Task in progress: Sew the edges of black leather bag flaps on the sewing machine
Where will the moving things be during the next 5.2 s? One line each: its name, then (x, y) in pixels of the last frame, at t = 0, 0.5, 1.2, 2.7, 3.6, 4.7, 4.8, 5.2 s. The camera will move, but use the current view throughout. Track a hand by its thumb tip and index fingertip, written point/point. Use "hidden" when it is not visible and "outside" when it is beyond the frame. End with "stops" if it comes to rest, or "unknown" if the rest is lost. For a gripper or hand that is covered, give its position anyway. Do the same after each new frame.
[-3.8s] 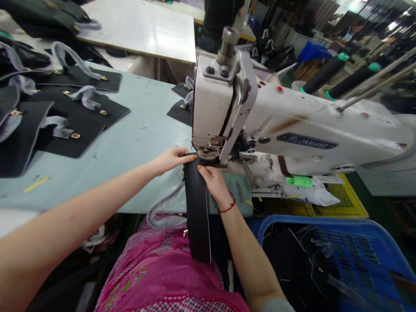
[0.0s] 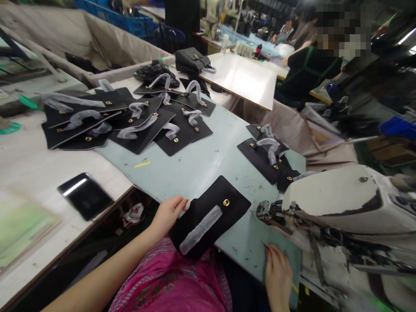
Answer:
black leather flap with wrapped handle: (209, 217) (206, 223) (206, 222) (207, 223) (208, 221) (224, 227) (224, 227) (228, 225)
pink thread snips: (268, 250) (205, 201) (194, 204) (193, 207) (186, 252) (236, 296) (234, 287) (221, 254)
left hand: (187, 201)/(185, 211) (185, 203)/(184, 213) (183, 204)/(183, 213) (183, 203)/(182, 212) (186, 204)/(184, 211) (209, 236)/(203, 238) (209, 237)/(202, 239) (213, 235)/(208, 240)
right hand: (267, 255)/(264, 247) (206, 205)/(208, 201) (195, 206)/(201, 203) (194, 209)/(199, 207) (189, 261)/(196, 248) (232, 300)/(235, 287) (234, 292)/(236, 284) (225, 262)/(229, 264)

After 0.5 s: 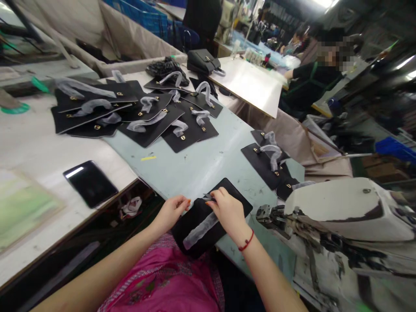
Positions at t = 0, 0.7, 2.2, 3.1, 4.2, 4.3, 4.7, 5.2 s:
black leather flap with wrapped handle: (209, 220) (209, 219) (210, 221) (211, 219) (227, 225) (228, 225) stops
pink thread snips: (209, 198) (198, 201) (196, 204) (191, 246) (235, 289) (235, 280) (225, 250) (235, 250)
left hand: (190, 199)/(188, 209) (187, 200)/(186, 209) (187, 199)/(186, 208) (191, 200)/(188, 207) (213, 232)/(206, 234) (213, 233)/(206, 235) (218, 232)/(212, 236) (204, 225)/(198, 233)
right hand: (210, 202)/(213, 199) (199, 203)/(204, 200) (197, 206)/(202, 204) (193, 255)/(200, 243) (231, 295)/(235, 283) (235, 286)/(237, 279) (228, 258)/(231, 260) (236, 258)/(240, 252)

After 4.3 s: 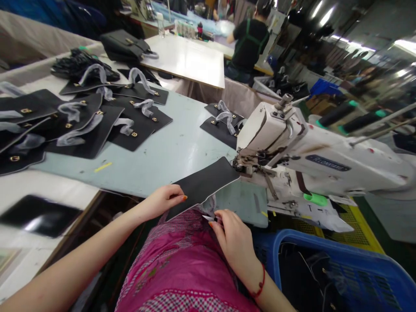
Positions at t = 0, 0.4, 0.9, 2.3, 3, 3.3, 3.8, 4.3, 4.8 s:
black leather flap with wrapped handle: (198, 186) (205, 183) (204, 186) (204, 187) (205, 187) (205, 187) (200, 190) (197, 168) (194, 147)
pink thread snips: (213, 218) (199, 203) (206, 199) (205, 203) (205, 204) (226, 198) (244, 200) (245, 195) (245, 195)
left hand: (187, 197)/(183, 202) (189, 194)/(187, 200) (176, 194)/(174, 203) (197, 202)/(201, 208) (197, 204)/(201, 208) (197, 202)/(203, 208) (170, 219)/(166, 205) unknown
right hand: (214, 222)/(214, 217) (203, 207)/(206, 207) (209, 204)/(211, 199) (210, 205)/(211, 205) (211, 205)/(211, 204) (227, 200)/(226, 197) (246, 202)/(245, 198) (232, 200)/(228, 196) (208, 150)/(207, 151)

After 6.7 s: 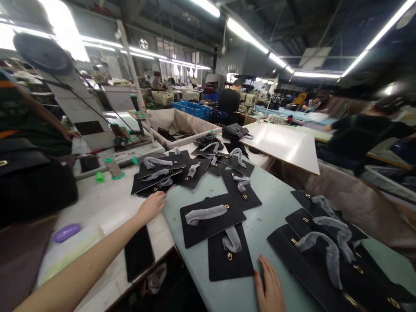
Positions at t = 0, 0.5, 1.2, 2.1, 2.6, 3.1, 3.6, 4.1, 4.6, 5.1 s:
black leather flap with wrapped handle: (237, 163) (237, 163) (236, 162) (246, 164) (223, 194) (230, 184) stops
black leather flap with wrapped handle: (193, 172) (193, 172) (193, 172) (192, 170) (198, 168) (199, 190) (203, 187) stops
black leather flap with wrapped handle: (162, 162) (162, 162) (162, 162) (162, 162) (162, 162) (162, 162) (162, 162) (162, 162) (166, 165) (214, 198)
black leather flap with wrapped handle: (155, 178) (155, 178) (155, 178) (155, 178) (155, 178) (155, 178) (155, 178) (155, 178) (177, 169) (186, 173)
left hand: (168, 201)/(170, 196) (188, 195)/(189, 184) (187, 197)/(189, 191) (186, 193)/(188, 188) (184, 192)/(188, 184) (189, 237)/(195, 206) (206, 229)/(214, 221) (151, 185)/(152, 171) (155, 171)/(158, 170) (205, 201)/(208, 195)
right hand: (256, 273)/(258, 258) (266, 241)/(272, 232) (237, 165)/(239, 158) (263, 160)/(261, 160) (221, 225)/(220, 209) (231, 227)/(227, 210) (214, 222)/(213, 214) stops

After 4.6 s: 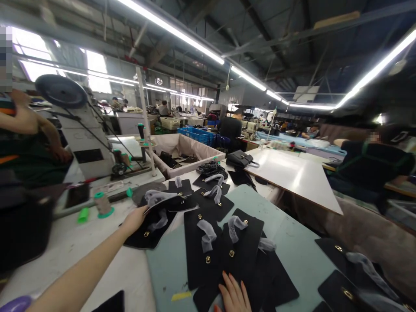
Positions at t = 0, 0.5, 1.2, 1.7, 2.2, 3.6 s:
black leather flap with wrapped handle: (162, 200) (219, 257) (188, 258) stops
black leather flap with wrapped handle: (176, 206) (186, 217) (190, 210) (243, 270) (248, 282) (261, 303)
black leather flap with wrapped handle: (151, 229) (151, 229) (151, 229) (151, 229) (150, 224) (245, 278)
left hand: (150, 209)/(153, 206) (207, 262)/(211, 251) (196, 203)/(196, 202) (218, 286)/(235, 273) (164, 227)/(160, 218) (207, 286)/(208, 250)
right hand: (217, 300)/(218, 285) (218, 303)/(218, 286) (219, 302)/(218, 287) outside outside/(208, 306) outside/(231, 301)

